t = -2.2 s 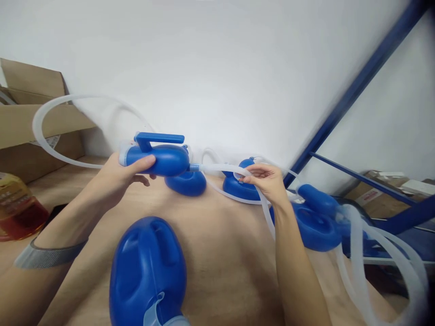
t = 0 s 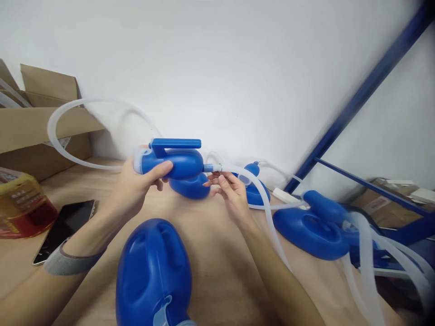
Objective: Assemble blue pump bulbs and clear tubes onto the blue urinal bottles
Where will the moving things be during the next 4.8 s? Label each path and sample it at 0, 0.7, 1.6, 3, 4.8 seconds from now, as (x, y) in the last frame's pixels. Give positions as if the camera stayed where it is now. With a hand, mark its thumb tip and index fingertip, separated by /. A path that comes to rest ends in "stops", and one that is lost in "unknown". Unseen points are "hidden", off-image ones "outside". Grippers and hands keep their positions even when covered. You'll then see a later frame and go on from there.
blue pump bulb with handle: (173, 162) (182, 171) (182, 173) (136, 224) (110, 151)
blue urinal bottle: (154, 272) (154, 272) (154, 272) (156, 289) (116, 182)
clear corrugated tube: (268, 210) (276, 216) (273, 215) (276, 269) (175, 229)
left hand: (173, 163)/(160, 159) (182, 174)/(170, 166) (186, 179)/(168, 161) (110, 251)/(133, 257) (121, 188)/(113, 179)
right hand: (218, 174)/(210, 172) (213, 181)/(209, 187) (227, 171)/(225, 170) (179, 276)/(176, 232) unknown

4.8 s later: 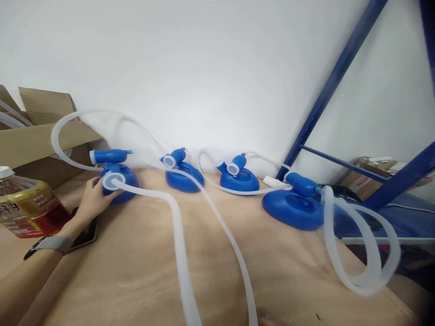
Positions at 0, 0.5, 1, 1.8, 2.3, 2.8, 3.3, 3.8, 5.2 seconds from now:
blue urinal bottle: (119, 183) (119, 174) stops
clear corrugated tube: (177, 222) (195, 228) (50, 230) (72, 188) stops
blue urinal bottle: (185, 178) (185, 178) (185, 178) (191, 184) (215, 216) stops
blue pump bulb with handle: (176, 158) (176, 158) (176, 158) (183, 162) (204, 185) (208, 187) (213, 186) (213, 187) (218, 190)
clear corrugated tube: (85, 112) (85, 112) (85, 112) (85, 112) (118, 120) (155, 126) (155, 132) (160, 135) (162, 163)
translucent white cap: (169, 162) (169, 162) (169, 162) (181, 168) (202, 197) (206, 199) (216, 197) (217, 201) (227, 205)
left hand: (123, 187)/(116, 180) (119, 171)/(112, 175) (142, 316)/(162, 301) (129, 219)/(135, 211) (186, 185)/(191, 179) (198, 186)/(198, 185) (200, 188)/(199, 189) (185, 163)/(190, 171) (189, 173)/(176, 182)

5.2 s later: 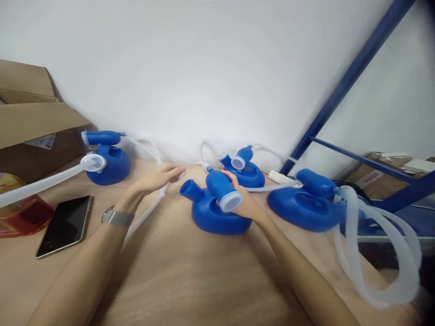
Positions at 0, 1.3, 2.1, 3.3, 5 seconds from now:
blue urinal bottle: (219, 216) (219, 217) (213, 222) (221, 225) (217, 223)
blue pump bulb with handle: (221, 187) (218, 190) (215, 195) (228, 193) (224, 194)
clear corrugated tube: (155, 156) (161, 171) (161, 166) (201, 168) (201, 168)
translucent white cap: (231, 203) (230, 208) (226, 213) (251, 196) (246, 200)
white plastic ring: (181, 174) hidden (172, 195) stops
left hand: (188, 167)/(173, 178) (204, 170)/(200, 179) (199, 171)/(197, 172) (216, 189)/(195, 190) (224, 206)/(222, 178)
right hand: (217, 203)/(220, 169) (217, 213)/(217, 171) (215, 216)/(212, 175) (223, 207)/(216, 176) (219, 215)/(216, 178)

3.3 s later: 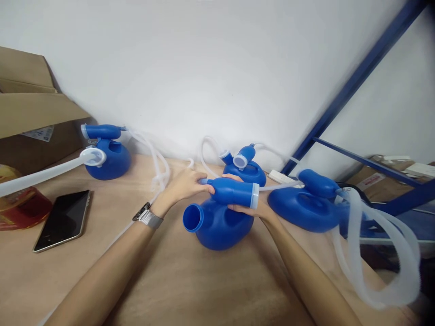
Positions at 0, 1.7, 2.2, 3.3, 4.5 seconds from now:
blue urinal bottle: (223, 225) (217, 222) (212, 216) (213, 218) (214, 214)
blue pump bulb with handle: (231, 192) (227, 193) (222, 187) (226, 191) (168, 146)
translucent white cap: (255, 196) (249, 200) (244, 192) (252, 196) (252, 219)
left hand: (219, 187)/(197, 188) (227, 205)/(225, 177) (223, 197)/(217, 174) (230, 205)/(223, 185) (173, 154)/(162, 136)
right hand: (226, 206)/(219, 174) (221, 214)/(219, 177) (225, 205)/(226, 191) (236, 201)/(234, 185) (241, 194)/(237, 180)

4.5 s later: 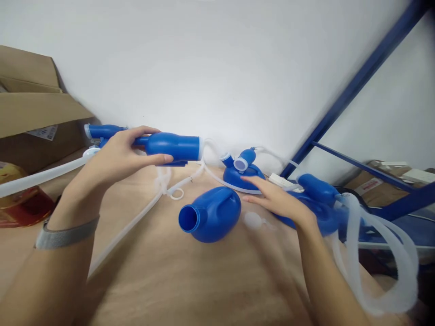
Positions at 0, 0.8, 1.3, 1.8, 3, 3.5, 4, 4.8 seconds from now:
blue pump bulb with handle: (171, 148) (219, 177) (138, 192) hidden (194, 171) (190, 171) (124, 185) (134, 200)
left hand: (176, 155)/(165, 137) (202, 186)/(201, 159) (143, 186)/(133, 180) unknown
right hand: (242, 196)/(238, 182) (285, 195)/(270, 194) (213, 176)/(213, 182) (200, 185)/(202, 189) (225, 168)/(211, 151) (223, 170)/(205, 136) (251, 193)/(249, 173) (246, 220)/(236, 202)

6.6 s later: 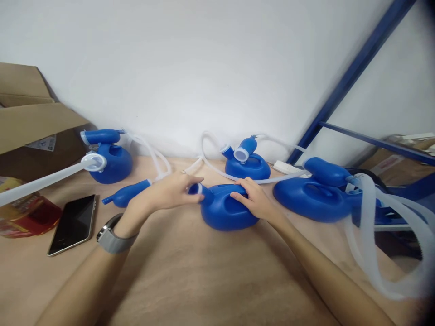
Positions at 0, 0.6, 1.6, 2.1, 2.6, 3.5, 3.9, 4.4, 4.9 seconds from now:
blue urinal bottle: (229, 207) (230, 209) (211, 220) (211, 220) (211, 220) (211, 220) (211, 220) (218, 215) (226, 207)
blue pump bulb with handle: (129, 194) (129, 194) (153, 195) (181, 196) (192, 192) (148, 161) (140, 159) (156, 160) (162, 211)
translucent white cap: hidden hidden (263, 210) hidden hidden (163, 140) (156, 135) (173, 144) (183, 205)
left hand: (205, 199)/(205, 187) (210, 198)/(218, 195) unknown
right hand: (229, 191)/(231, 189) (230, 191)/(231, 190) (267, 206)/(262, 202) (227, 165)/(210, 163) (225, 172)/(198, 155) (209, 173)/(201, 171) (201, 183)/(190, 168) (200, 190)/(187, 169) (215, 199)/(213, 184)

